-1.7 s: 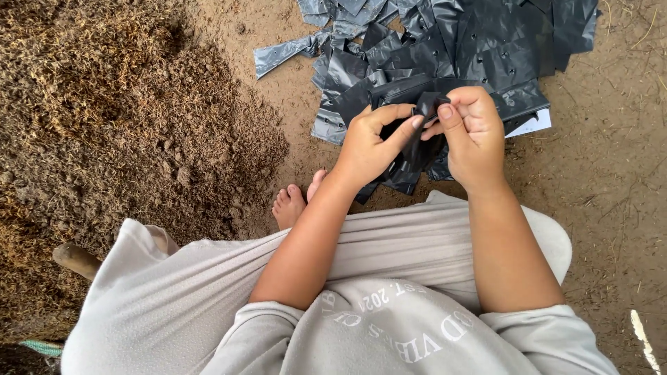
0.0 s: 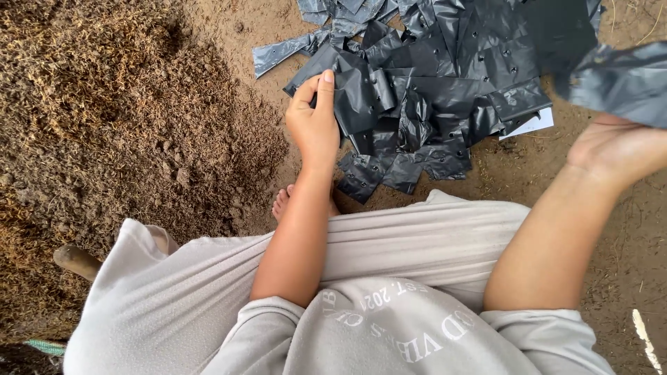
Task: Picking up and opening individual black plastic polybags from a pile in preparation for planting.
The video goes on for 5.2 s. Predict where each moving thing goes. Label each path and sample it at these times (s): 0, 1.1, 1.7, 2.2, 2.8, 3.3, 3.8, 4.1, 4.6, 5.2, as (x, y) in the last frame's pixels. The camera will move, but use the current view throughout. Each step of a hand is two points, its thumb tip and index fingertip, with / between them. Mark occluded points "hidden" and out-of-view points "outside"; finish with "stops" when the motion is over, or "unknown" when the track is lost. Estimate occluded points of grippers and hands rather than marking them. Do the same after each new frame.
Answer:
stack of black polybags: (349, 96) (383, 107) (379, 95) (390, 105) (394, 113) (386, 114) (383, 113) (384, 116) (380, 111) (348, 75)
black polybag: hidden hidden (417, 107) (409, 119) (420, 120) (418, 121) (418, 131) (422, 126) (425, 119) (594, 63)
left hand: (327, 76)/(336, 81) (384, 94)/(385, 97) (388, 95)/(384, 87) (402, 105)/(396, 82) (407, 103)/(408, 91) (407, 106)/(411, 106) (401, 103)/(410, 111) (403, 106)/(408, 110) (404, 113)/(396, 115) (323, 77)/(322, 71)
right hand: outside (454, 95)/(474, 67) (452, 92)/(449, 97) (423, 109)/(433, 100) (447, 95)/(440, 106) (446, 89)/(438, 91) (431, 96)/(439, 108) (444, 97)/(439, 113) (440, 93)/(442, 90) (651, 65)/(642, 77)

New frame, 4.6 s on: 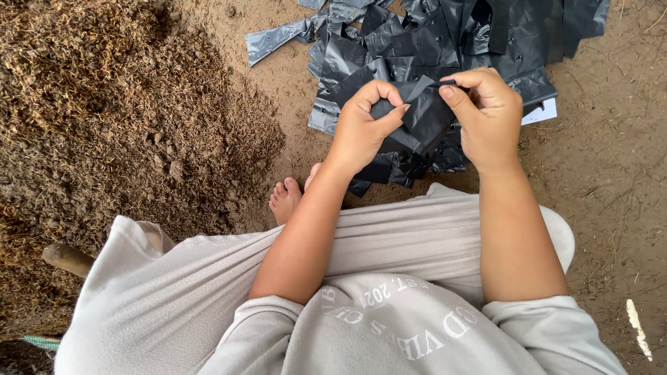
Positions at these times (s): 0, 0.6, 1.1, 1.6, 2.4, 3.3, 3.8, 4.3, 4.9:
stack of black polybags: (380, 104) (347, 66) (371, 82) (387, 108) (392, 110) (322, 87) (338, 78) (381, 99) (381, 99)
black polybag: (427, 112) (605, 53) (541, 53) hidden hidden hidden hidden hidden hidden
black polybag: hidden hidden hidden (441, 92) (433, 105) (376, 47) hidden hidden hidden
black polybag: hidden hidden hidden hidden hidden (396, 142) (421, 78) (425, 87) (413, 93)
left hand: (405, 106)/(397, 109) (320, 68)/(320, 61) (364, 78)/(359, 70) (395, 90)/(392, 84) (407, 99)/(403, 110) (287, 76)/(300, 75) (319, 69)/(327, 70) (379, 89)/(384, 90) (384, 93)/(380, 104)
right hand: (444, 85)/(446, 82) (664, 56)/(654, 68) (550, 58)/(602, 20) (454, 81)/(468, 89) (451, 74)/(469, 106) (374, 174)/(370, 137) (436, 92)/(464, 109) (445, 90)/(433, 100) (400, 126)/(437, 69)

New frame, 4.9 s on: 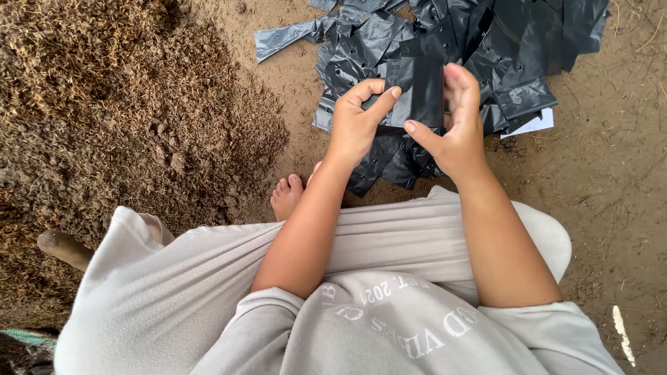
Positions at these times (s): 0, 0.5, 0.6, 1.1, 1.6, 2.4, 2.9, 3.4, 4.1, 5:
stack of black polybags: (394, 96) (375, 100) (377, 100) (408, 110) (418, 124) (408, 108) (411, 114) (407, 114) (399, 112) (404, 99)
black polybag: (425, 92) (450, 78) (471, 76) hidden hidden hidden hidden hidden hidden hidden
black polybag: hidden hidden hidden (453, 92) (489, 84) hidden hidden hidden hidden hidden
black polybag: hidden hidden hidden hidden hidden (441, 92) (439, 100) (420, 87) (419, 81) (482, 68)
left hand: (397, 90)/(393, 101) (372, 80)/(375, 92) (367, 79)/(371, 93) (435, 139)/(421, 104) (412, 114)/(410, 121) (418, 107)/(419, 101) (412, 110)/(418, 109) (399, 105)/(410, 108) (405, 99)/(400, 110) (374, 83)/(373, 108)
right hand: (411, 123)/(450, 69) (520, 72)/(512, 78) (543, 67)/(535, 73) (478, 81)/(466, 85) (551, 69)/(541, 60) (455, 89)/(460, 85) (452, 90)/(441, 100) (443, 93)/(431, 105) (405, 132)/(441, 76) (531, 71)/(528, 74)

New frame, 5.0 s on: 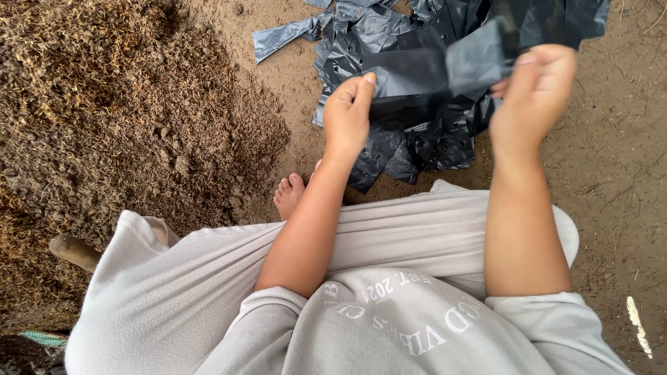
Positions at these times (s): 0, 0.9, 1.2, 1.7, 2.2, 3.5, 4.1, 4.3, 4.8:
stack of black polybags: (401, 92) (402, 98) (418, 96) (412, 110) (411, 111) (410, 112) (411, 112) (409, 112) (397, 114)
black polybag: (479, 57) (434, 33) stops
left hand: (371, 77)/(371, 103) (378, 76)/(360, 43) (406, 92)/(413, 93) (412, 101)/(415, 102) (411, 105)/(414, 105) (415, 107)/(417, 103) (416, 107)/(417, 104) (416, 103)/(417, 100) (398, 88)/(396, 93)
right hand: (530, 57)/(528, 61) (413, 110)/(411, 100) (458, 76)/(441, 80) (453, 74)/(441, 81) (450, 79)/(428, 78) (449, 79)/(425, 76) (449, 80)/(426, 75) (447, 82)/(427, 75) (412, 102)/(430, 80)

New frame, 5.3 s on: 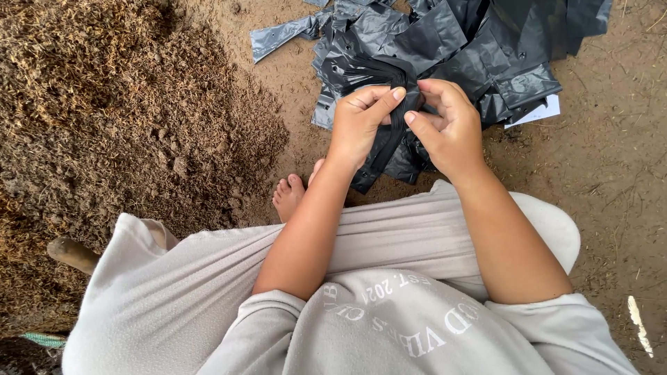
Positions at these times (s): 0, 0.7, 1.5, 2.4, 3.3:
stack of black polybags: (394, 109) (397, 106) (393, 107) (385, 92) (399, 93)
black polybag: hidden hidden (414, 105) (525, 72) (518, 73)
left hand: (397, 90)/(397, 89) (406, 93)/(405, 90) (393, 93)/(392, 99) (377, 81)/(357, 103) (404, 97)/(398, 106)
right hand: (410, 113)/(421, 85) (406, 115)/(420, 81) (421, 107)/(427, 89) (571, 60)/(572, 74) (423, 105)/(425, 85)

